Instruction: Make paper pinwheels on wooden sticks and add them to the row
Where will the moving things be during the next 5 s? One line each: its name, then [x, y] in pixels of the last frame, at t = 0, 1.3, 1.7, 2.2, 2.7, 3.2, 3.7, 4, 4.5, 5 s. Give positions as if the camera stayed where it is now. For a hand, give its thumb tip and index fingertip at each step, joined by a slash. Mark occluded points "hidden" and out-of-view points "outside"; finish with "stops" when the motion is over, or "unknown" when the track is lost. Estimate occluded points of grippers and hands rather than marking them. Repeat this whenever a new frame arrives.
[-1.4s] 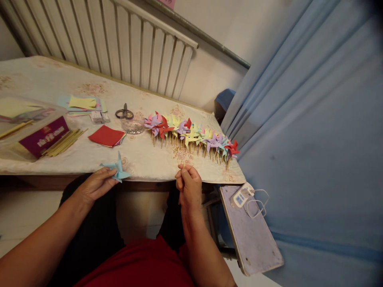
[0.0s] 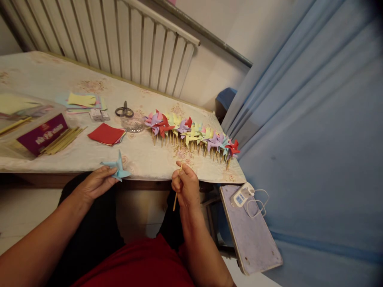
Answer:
thin wooden stick: [178, 187] [181, 164] [178, 165] [178, 164] [177, 170] [176, 180] stops
right hand: [179, 170]/[177, 162] [190, 160]/[190, 163] [179, 166]/[178, 163] [177, 166]/[172, 162] unknown

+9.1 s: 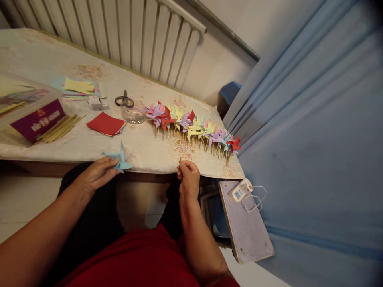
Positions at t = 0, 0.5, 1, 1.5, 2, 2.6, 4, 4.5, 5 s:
light blue paper pinwheel: [121, 159] [120, 159] [152, 167] [150, 175] [143, 176] [143, 175] stops
thin wooden stick: [181, 175] [181, 176] [172, 178] [162, 185] [156, 187] [153, 187] stops
left hand: [123, 162]/[120, 162] [123, 162]/[120, 161] [151, 167]/[151, 168] [151, 175]/[147, 176] [149, 178]/[145, 176] [149, 178]/[144, 175] stops
right hand: [181, 162]/[181, 164] [181, 163]/[182, 164] [170, 168]/[169, 165] [157, 175]/[157, 172] [149, 177]/[152, 177] [145, 177]/[149, 177] stops

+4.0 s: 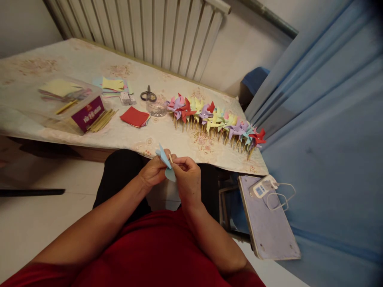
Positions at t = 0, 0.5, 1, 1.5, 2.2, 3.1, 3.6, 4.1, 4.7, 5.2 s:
light blue paper pinwheel: [166, 161] [165, 161] [165, 160] [166, 161] [167, 160] [173, 147] [180, 131] [179, 126] [183, 126] [184, 126]
thin wooden stick: [176, 172] [176, 172] [175, 172] [176, 172] [176, 172] [181, 164] [186, 148] [185, 142] stops
left hand: [172, 162]/[167, 161] [172, 162]/[167, 161] [172, 162]/[167, 161] [172, 163]/[167, 161] [172, 162]/[169, 162] [176, 146]/[171, 146] [182, 130]/[179, 132] [180, 126]/[178, 127] [177, 122]/[178, 126] [179, 125]/[177, 130]
right hand: [169, 162]/[172, 163] [169, 161]/[172, 162] [170, 161]/[172, 162] [169, 162]/[171, 164] [170, 164]/[172, 165] [184, 169]/[183, 171] [190, 153]/[187, 154] [189, 147]/[186, 148] stops

